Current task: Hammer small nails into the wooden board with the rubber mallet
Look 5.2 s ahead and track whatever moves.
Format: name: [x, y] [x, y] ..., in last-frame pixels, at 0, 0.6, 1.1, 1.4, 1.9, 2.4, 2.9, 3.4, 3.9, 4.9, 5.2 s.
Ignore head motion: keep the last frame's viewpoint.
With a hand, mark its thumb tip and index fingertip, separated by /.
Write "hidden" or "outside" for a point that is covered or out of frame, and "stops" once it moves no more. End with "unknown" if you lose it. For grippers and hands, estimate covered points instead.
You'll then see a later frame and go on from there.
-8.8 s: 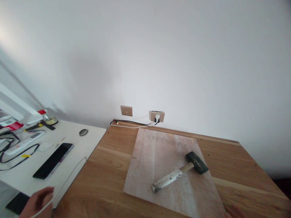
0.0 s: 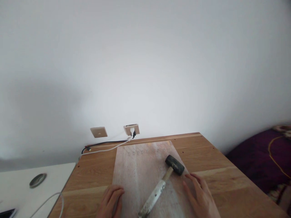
left hand: [122, 198]/[125, 194] [131, 154]/[132, 151] [129, 154]/[133, 153] [128, 154]/[133, 154] [129, 154]/[133, 154] [132, 154]/[136, 154] [133, 153]/[135, 155] unknown
right hand: [185, 183]/[185, 176] [172, 154]/[172, 151] [167, 151]/[168, 148] [162, 147]/[164, 145] [162, 147]/[164, 147] [163, 148]/[158, 148] [159, 149]/[155, 150] [154, 150]/[150, 151] [154, 151]/[150, 152] [146, 152]/[145, 152] [150, 146]/[145, 147]

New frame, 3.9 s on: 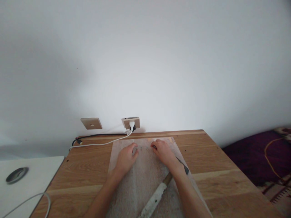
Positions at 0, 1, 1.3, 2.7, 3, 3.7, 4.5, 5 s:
bunch of small nails: [135, 150] [137, 148] [142, 147] [131, 166] [138, 167] [150, 167] [150, 171] [150, 171]
left hand: [137, 150]/[138, 148] [138, 144]/[137, 147] [140, 150]/[141, 150] [134, 153]/[132, 157] [148, 160]/[144, 168] [148, 169]/[155, 171] [115, 211]/[121, 196] outside/[128, 188]
right hand: [155, 147]/[150, 148] [146, 148]/[145, 148] [151, 143]/[146, 143] [157, 141]/[151, 138] [160, 141]/[154, 137] [159, 141]/[153, 137] [160, 140]/[156, 134] [192, 174]/[195, 153]

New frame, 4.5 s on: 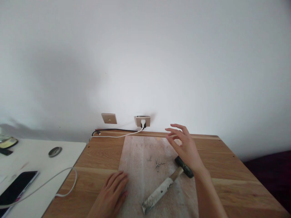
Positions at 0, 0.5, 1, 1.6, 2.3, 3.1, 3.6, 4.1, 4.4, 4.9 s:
pale wooden board: [156, 173] [156, 173] [154, 175] [125, 173] [116, 171] [131, 173] [152, 179] stops
black rubber mallet with white handle: [170, 179] [170, 179] [170, 179] [170, 179] [170, 179] [170, 179] [170, 179] [166, 186] [179, 194] [193, 187]
left hand: [125, 192]/[130, 181] [136, 202]/[137, 175] [139, 203]/[140, 178] [99, 200]/[104, 179] [87, 191]/[92, 173] [105, 204]/[107, 178] [132, 216]/[134, 188] [145, 211]/[142, 201] outside [147, 169]/[152, 166]
right hand: [168, 136]/[165, 131] [199, 173]/[204, 154] [194, 209]/[199, 187] [148, 207]/[152, 182] [132, 210]/[138, 184] [155, 207]/[157, 186] outside/[185, 197] [173, 196]/[170, 199] [175, 196]/[170, 188] [191, 192]/[191, 182]

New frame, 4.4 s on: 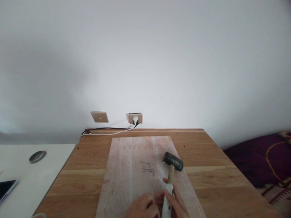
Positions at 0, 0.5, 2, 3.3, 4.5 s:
black rubber mallet with white handle: [170, 184] [182, 177] [181, 180] [179, 167] [177, 166]
left hand: [156, 211]/[153, 215] [140, 165]/[145, 162] [161, 146]/[164, 146] [159, 146]/[164, 140] [158, 147]/[164, 141]
right hand: [166, 186]/[162, 180] [180, 181]/[180, 173] [179, 183]/[176, 179] [175, 168]/[173, 165] [173, 169]/[171, 168]

